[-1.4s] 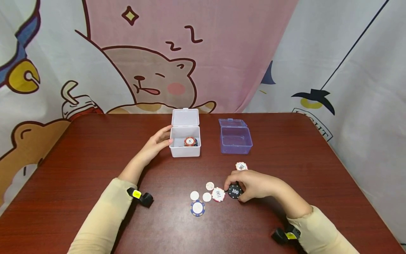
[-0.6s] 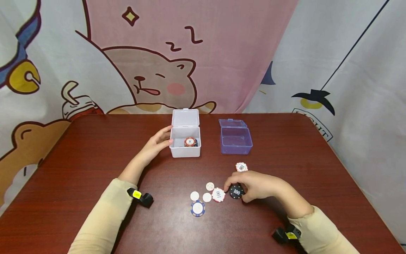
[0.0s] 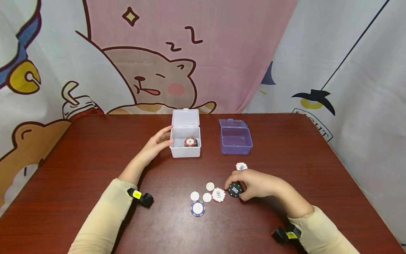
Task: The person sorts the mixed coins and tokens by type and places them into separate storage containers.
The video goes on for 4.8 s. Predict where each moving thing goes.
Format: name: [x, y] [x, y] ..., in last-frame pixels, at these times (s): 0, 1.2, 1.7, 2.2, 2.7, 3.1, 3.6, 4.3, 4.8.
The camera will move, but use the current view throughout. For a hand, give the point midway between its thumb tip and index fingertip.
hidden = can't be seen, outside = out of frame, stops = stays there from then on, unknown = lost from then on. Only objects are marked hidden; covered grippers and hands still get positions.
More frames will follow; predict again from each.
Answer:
black poker chip: [235, 190] [208, 154] [196, 138] [191, 136] [191, 141] stops
right hand: [239, 194] [209, 156] [197, 140] [191, 137] [192, 138] [197, 137] [205, 158] [219, 187] [223, 198]

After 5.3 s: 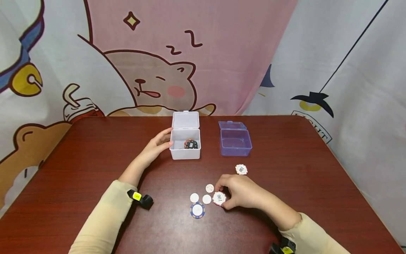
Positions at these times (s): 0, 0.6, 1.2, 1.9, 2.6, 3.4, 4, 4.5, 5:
white poker chip with red edge marks: [219, 198] [219, 197] [212, 179] [201, 149] [191, 134] [190, 141] stops
right hand: [225, 200] [224, 198] [217, 181] [206, 151] [196, 135] [194, 140] [202, 145] [221, 160] [235, 168]

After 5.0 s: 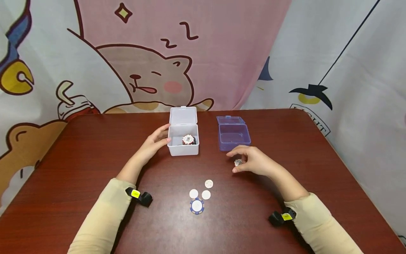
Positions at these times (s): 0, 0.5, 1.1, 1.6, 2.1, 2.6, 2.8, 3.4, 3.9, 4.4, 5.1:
white poker chip with red edge marks: [239, 164] [240, 164] [241, 166] [241, 167] [241, 168] [240, 167] [236, 165] [220, 157] [206, 145] [194, 146] [195, 168]
right hand: [234, 164] [237, 168] [244, 168] [244, 168] [246, 169] [244, 169] [241, 167] [224, 158] [211, 147] [198, 137] [195, 156]

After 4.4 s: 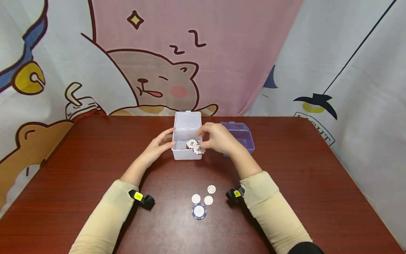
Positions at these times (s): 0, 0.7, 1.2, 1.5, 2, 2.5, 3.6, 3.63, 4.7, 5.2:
white poker chip with red edge marks: [199, 150] [199, 172] [199, 172] [199, 173] [200, 176] [200, 176] [193, 138] [193, 138] [192, 143] [192, 143]
right hand: [203, 141] [199, 160] [203, 173] [203, 176] [205, 179] [205, 177] [196, 139] [196, 139] [197, 155] [198, 192]

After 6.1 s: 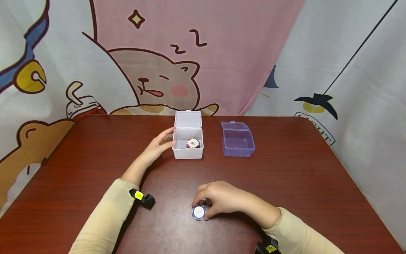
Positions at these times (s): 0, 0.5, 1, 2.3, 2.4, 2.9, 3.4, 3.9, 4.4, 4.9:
blue and white poker chip: [199, 212] [199, 214] [198, 213] [194, 155] [195, 147] [193, 139] [193, 142] stops
right hand: [203, 215] [203, 216] [202, 215] [197, 156] [197, 150] [195, 140] [196, 141] [197, 139] [213, 135] [239, 128]

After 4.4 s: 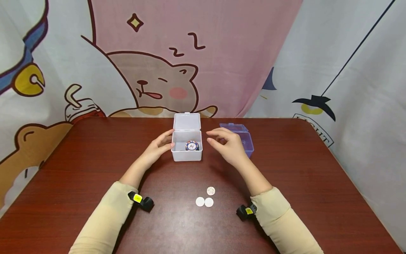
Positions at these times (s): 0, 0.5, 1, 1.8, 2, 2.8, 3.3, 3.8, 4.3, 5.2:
right hand: [212, 137] [238, 129] [255, 129] [255, 136] stops

